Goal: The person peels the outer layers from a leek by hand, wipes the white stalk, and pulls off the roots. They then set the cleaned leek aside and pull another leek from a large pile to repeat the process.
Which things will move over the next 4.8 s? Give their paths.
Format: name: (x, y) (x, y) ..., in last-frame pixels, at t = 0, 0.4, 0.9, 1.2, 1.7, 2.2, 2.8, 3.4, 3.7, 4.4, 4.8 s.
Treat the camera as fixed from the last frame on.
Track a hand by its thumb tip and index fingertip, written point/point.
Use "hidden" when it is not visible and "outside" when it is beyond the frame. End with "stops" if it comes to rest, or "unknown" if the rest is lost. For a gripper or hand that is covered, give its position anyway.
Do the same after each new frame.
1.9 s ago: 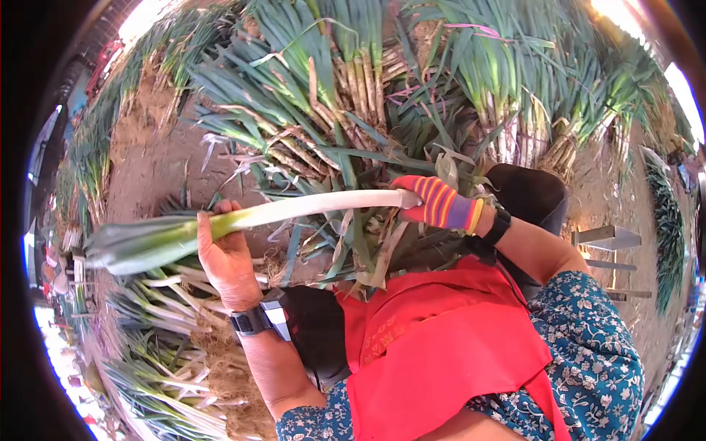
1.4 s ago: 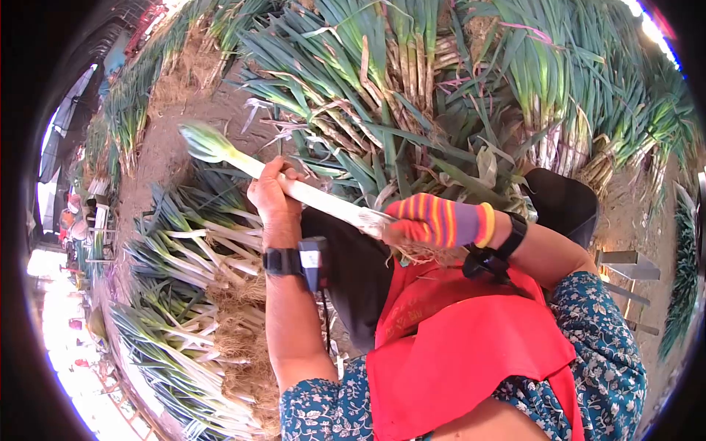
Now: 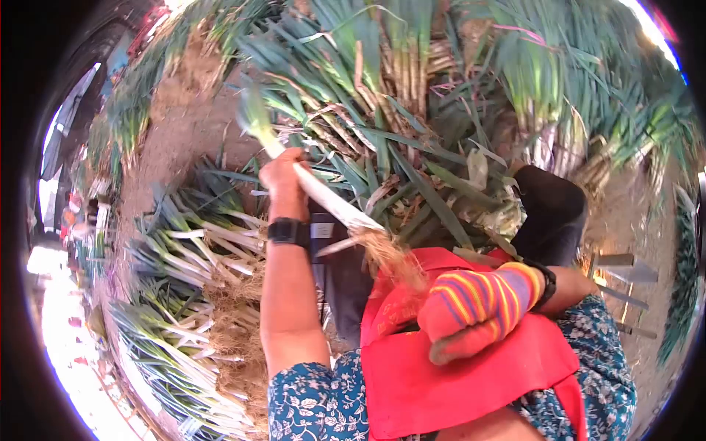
leek with white stalk and bushy roots: (296, 171) (296, 167) (302, 165) (307, 160) (297, 155) (263, 144) (158, 245) hidden hidden hidden hidden
leek with long green leaves: hidden hidden hidden hidden hidden hidden hidden (409, 52) (413, 53) (332, 93) (330, 73)
left hand: (298, 148)/(296, 154) (299, 145)/(291, 153) (301, 144)/(296, 152) (305, 138)/(302, 144) (287, 137)/(295, 141) (280, 148)/(280, 153) (141, 237)/(141, 237) (380, 124)/(383, 126) (392, 97)/(395, 100) (338, 95)/(337, 92) (409, 192)/(409, 179)
right hand: (430, 296)/(422, 284) (417, 211)/(428, 194) (405, 217)/(403, 209) (404, 210)/(402, 202) (422, 162)/(431, 149) (375, 241)/(370, 229) (430, 165)/(431, 153) (409, 95)/(415, 98) (421, 112)/(423, 115) (403, 190)/(409, 174) (420, 153)/(425, 136)

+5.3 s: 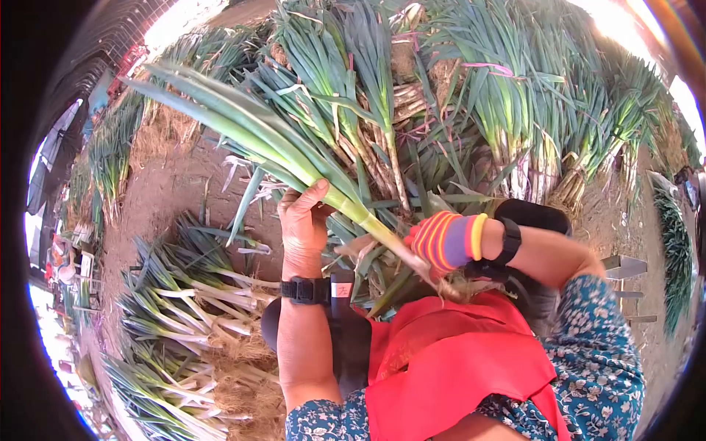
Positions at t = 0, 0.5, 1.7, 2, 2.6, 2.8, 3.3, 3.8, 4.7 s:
leek with long green leaves: (331, 196) (331, 196) (320, 205) (329, 210) (312, 212) (266, 235) (279, 237) (284, 231) (300, 220)
left hand: (320, 182)/(319, 167) (330, 190)/(329, 169) (315, 194)/(318, 192) (323, 196)/(324, 191) (317, 204)/(314, 195) (241, 220)/(242, 219) (231, 228)/(238, 230) (275, 214)/(279, 215) (298, 206)/(306, 209)
right hand: (438, 274)/(417, 246) (358, 218)/(347, 196) (396, 237)/(393, 224) (396, 241)/(395, 235) (433, 254)/(434, 250) (488, 247)/(489, 246) (404, 247)/(410, 219) (407, 252)/(400, 246) (419, 223)/(424, 220)

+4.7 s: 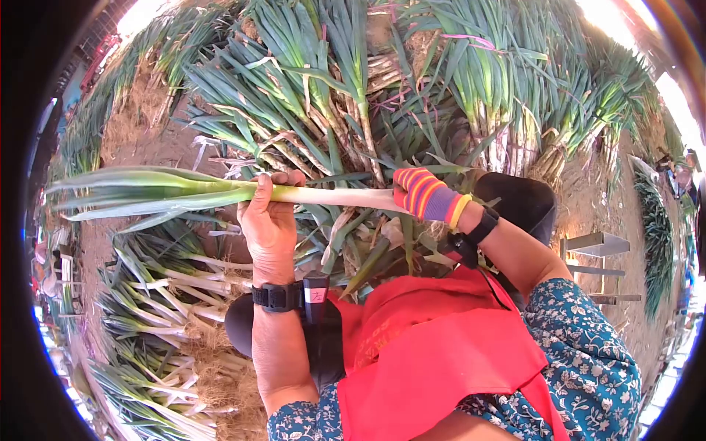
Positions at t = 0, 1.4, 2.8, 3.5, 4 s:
thick leek with fanned leaves: (363, 110) (364, 105) (262, 159) (298, 154) (322, 130)
left hand: (262, 176)/(270, 179) (278, 175)/(283, 177) (282, 161)/(281, 160) (302, 151)/(289, 134) (330, 130)/(315, 128)
right hand: (395, 193)/(400, 190) (365, 159)/(375, 151) (318, 195)/(320, 173) (384, 236)/(378, 220) (383, 189)/(389, 176)

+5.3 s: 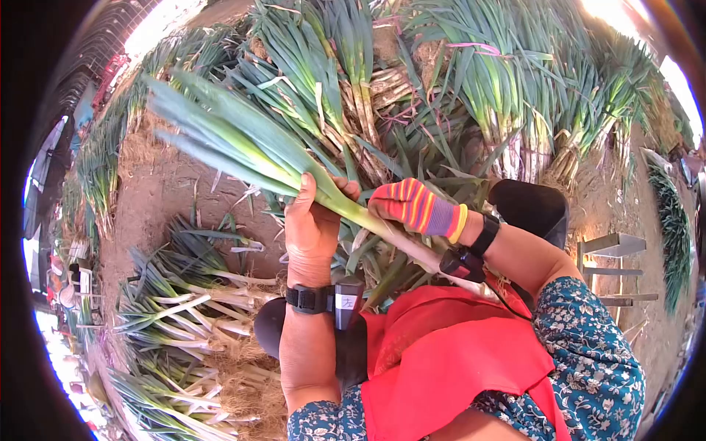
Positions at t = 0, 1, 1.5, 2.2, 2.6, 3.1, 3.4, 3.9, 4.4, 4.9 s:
thick leek with fanned leaves: (331, 198) (319, 203) (318, 209) (308, 204) (314, 205) (310, 203) (311, 200) (304, 202) (303, 195) (267, 210)
left hand: (303, 174)/(325, 173) (253, 177)/(296, 171) (247, 188)/(302, 182) (261, 177)/(294, 181) (286, 176)/(316, 195) (285, 173)/(309, 191) (287, 171)/(311, 191) (283, 171)/(301, 189) (292, 175)/(297, 177) (244, 197)/(252, 198)
right hand: (374, 209)/(375, 211) (407, 218)/(417, 219) (371, 214)/(378, 208) (385, 238)/(381, 225) (383, 244)/(390, 241) (385, 291)/(377, 274) (372, 232)/(368, 213) (391, 264)/(397, 253) (403, 210)/(405, 206) (447, 264)/(436, 246)

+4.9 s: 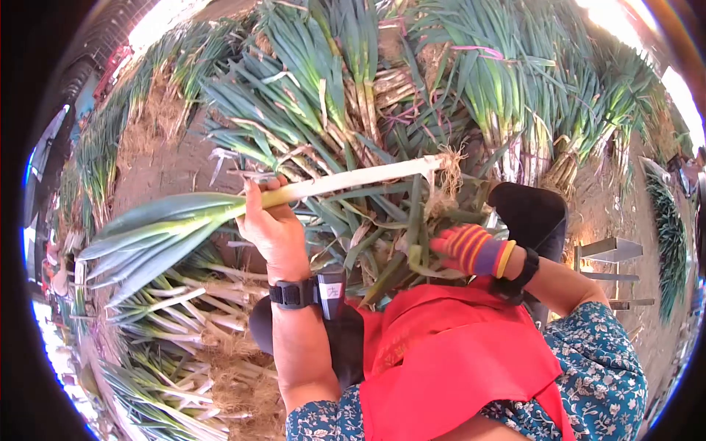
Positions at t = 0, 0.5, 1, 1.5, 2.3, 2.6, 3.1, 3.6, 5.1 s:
thick leek with fanned leaves: (270, 198) (286, 200) (286, 203) (291, 204) (257, 235) (245, 258) (278, 263) (266, 265) (256, 277)
left hand: (247, 183)/(255, 186) (285, 178)/(292, 186) (270, 172)/(281, 194) (274, 172)/(282, 197) (222, 208)/(229, 230) (193, 239)/(213, 260) (250, 241)/(274, 261) (241, 243)/(260, 263) (232, 258)/(253, 265)
right hand: (447, 261)/(436, 243) (363, 186)/(367, 184) (382, 213)/(386, 210) (383, 244)/(383, 236) (437, 231)/(431, 206) (393, 260)/(387, 241) (403, 250)/(409, 241) (411, 281)/(421, 271) (449, 203)/(454, 190)

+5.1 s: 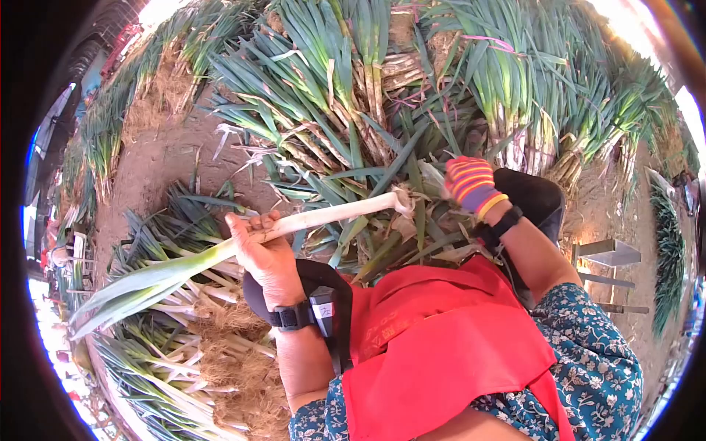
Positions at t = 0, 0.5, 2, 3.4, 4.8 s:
thick leek with fanned leaves: (248, 239) (261, 226) (277, 220) (266, 224) (279, 206)
left hand: (227, 219)/(247, 228) (250, 212)/(261, 214) (297, 203)/(294, 202) (288, 215)/(282, 209) (327, 206)/(317, 194)
right hand: (448, 183)/(453, 171) (414, 200)/(419, 182) (380, 178)/(386, 174) (486, 203)/(483, 192) (418, 234)/(419, 225)

